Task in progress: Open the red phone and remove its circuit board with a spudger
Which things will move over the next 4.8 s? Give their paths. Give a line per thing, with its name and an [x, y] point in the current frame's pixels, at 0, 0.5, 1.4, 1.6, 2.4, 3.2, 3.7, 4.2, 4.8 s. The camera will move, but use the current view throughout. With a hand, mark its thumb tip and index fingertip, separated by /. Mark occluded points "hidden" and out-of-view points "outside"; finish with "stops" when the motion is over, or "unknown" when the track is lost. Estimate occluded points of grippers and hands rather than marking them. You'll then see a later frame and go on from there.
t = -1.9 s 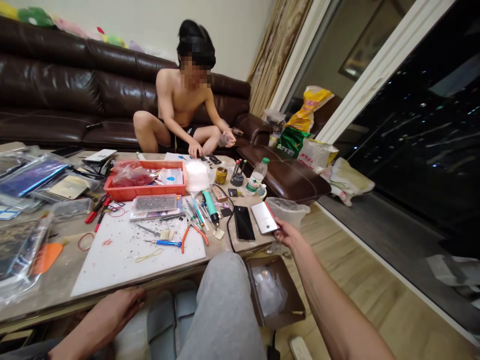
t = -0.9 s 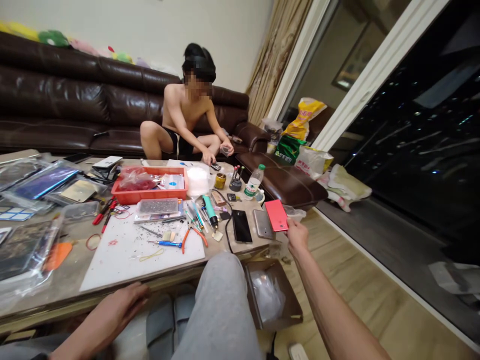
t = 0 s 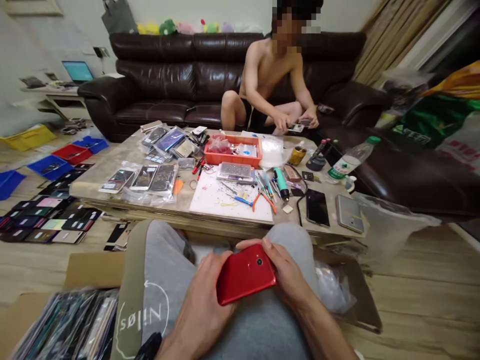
red phone: [246, 274] [242, 281] [231, 287] [229, 286] [228, 282] [222, 284] [220, 293] [221, 301] [222, 304]
left hand: [231, 291]/[237, 257] [250, 302]/[243, 268] [215, 262]/[262, 296] [214, 260]/[261, 287] [227, 268]/[232, 256] [227, 264]/[228, 249] [208, 256]/[252, 287] [208, 259]/[254, 302] [214, 262]/[239, 275]
right hand: [262, 236]/[239, 248] [259, 235]/[238, 261] [249, 233]/[254, 267] [247, 232]/[252, 263] [246, 234]/[252, 267] [233, 243]/[230, 263] [241, 246]/[236, 247] [246, 245]/[237, 245] [242, 244]/[236, 243]

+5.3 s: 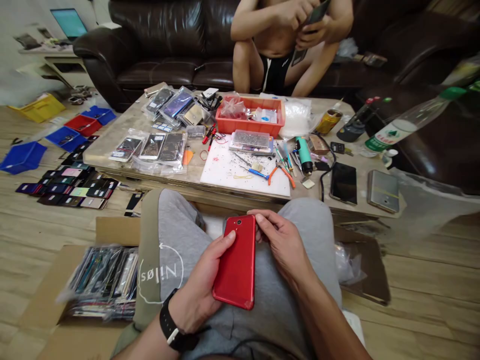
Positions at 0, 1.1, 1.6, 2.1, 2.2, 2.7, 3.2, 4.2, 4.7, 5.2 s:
red phone: [235, 261] [198, 243] [211, 213] [222, 214] [219, 223] [235, 230] [239, 233] [232, 246] [239, 241] [241, 241]
metal pry blade with taped grip: [261, 167] [261, 167] [257, 164] [263, 176] [257, 189] [249, 202] [255, 210] [252, 215] [256, 215] [258, 216]
left hand: [236, 234]/[243, 236] [204, 203]/[202, 201] [211, 193]/[209, 199] [224, 194]/[221, 203] [226, 193]/[221, 204] [233, 193]/[233, 199] [238, 200]/[241, 197] [241, 202]/[237, 218] stops
right hand: [254, 214]/[247, 214] [230, 206]/[221, 212] [252, 163]/[255, 159] [264, 163]/[264, 165] [256, 181]/[255, 185] [241, 198]/[239, 203] [246, 204]/[248, 209] [252, 207]/[252, 220] [253, 208]/[256, 221] [253, 208]/[257, 222]

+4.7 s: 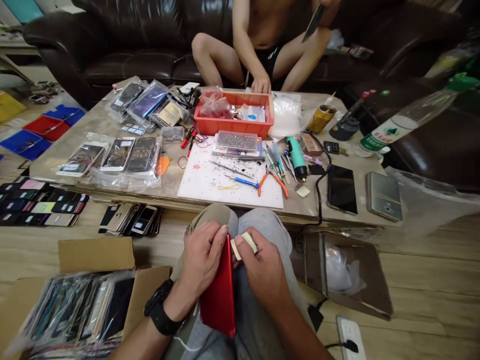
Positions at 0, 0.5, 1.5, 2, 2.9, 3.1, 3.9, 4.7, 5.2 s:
red phone: [221, 288] [223, 286] [221, 279] [222, 284] [220, 278] [214, 285] [214, 260] [220, 267] [213, 260]
metal pry blade with taped grip: [243, 245] [245, 245] [230, 233] [240, 241] [242, 234] [234, 250] [243, 295] [234, 288] [229, 284]
left hand: [225, 226]/[219, 248] [227, 226]/[222, 247] [226, 225]/[226, 241] [228, 229]/[224, 246] [223, 223]/[218, 242] [214, 219]/[212, 243] [211, 201]/[202, 223] [228, 213]/[219, 226] [223, 237]/[218, 213]
right hand: [238, 236]/[242, 254] [239, 236]/[245, 254] [233, 233]/[237, 248] [237, 233]/[242, 249] [243, 224]/[242, 244] [240, 234]/[234, 257] [233, 280]/[229, 305] unknown

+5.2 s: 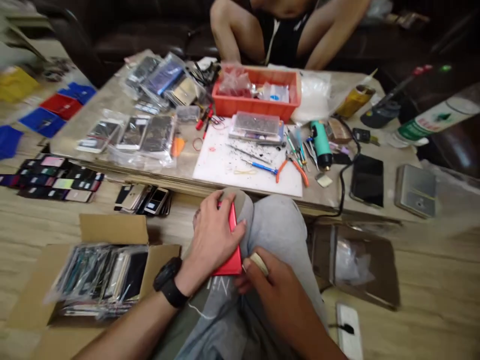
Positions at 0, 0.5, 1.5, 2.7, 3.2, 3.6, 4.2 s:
red phone: [230, 242] [232, 236] [230, 237] [223, 237] [214, 236] [210, 233] [210, 239]
metal pry blade with taped grip: [256, 263] [254, 257] [256, 258] [255, 258] [241, 271] [232, 284] [235, 319]
left hand: [241, 221]/[236, 197] [239, 219]/[239, 197] [239, 216]/[238, 197] [229, 210]/[227, 193] [213, 198]/[212, 191] [202, 191]/[200, 192] [198, 200]/[199, 207]
right hand: [247, 259]/[251, 278] [248, 255]/[246, 277] [245, 254]/[245, 273] [246, 250]/[252, 278] [235, 265]/[229, 288] [228, 279]/[215, 289] [227, 291]/[208, 292]

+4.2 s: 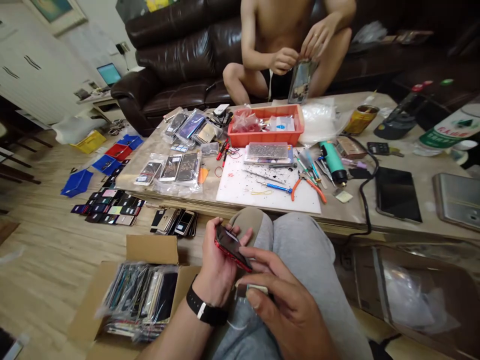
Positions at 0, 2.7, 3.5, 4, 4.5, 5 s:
red phone: [233, 248] [247, 283] [249, 288] [249, 273] [245, 272] [238, 261]
metal pry blade with taped grip: [252, 291] [304, 195] stops
blue precision screwdriver: [277, 187] hidden [317, 336] [311, 344] [306, 350] [280, 332]
left hand: [221, 218]/[222, 224] [262, 280]/[278, 262] [263, 285]/[279, 269] [220, 282]/[214, 259] [249, 256]/[256, 244] [241, 248]/[252, 241]

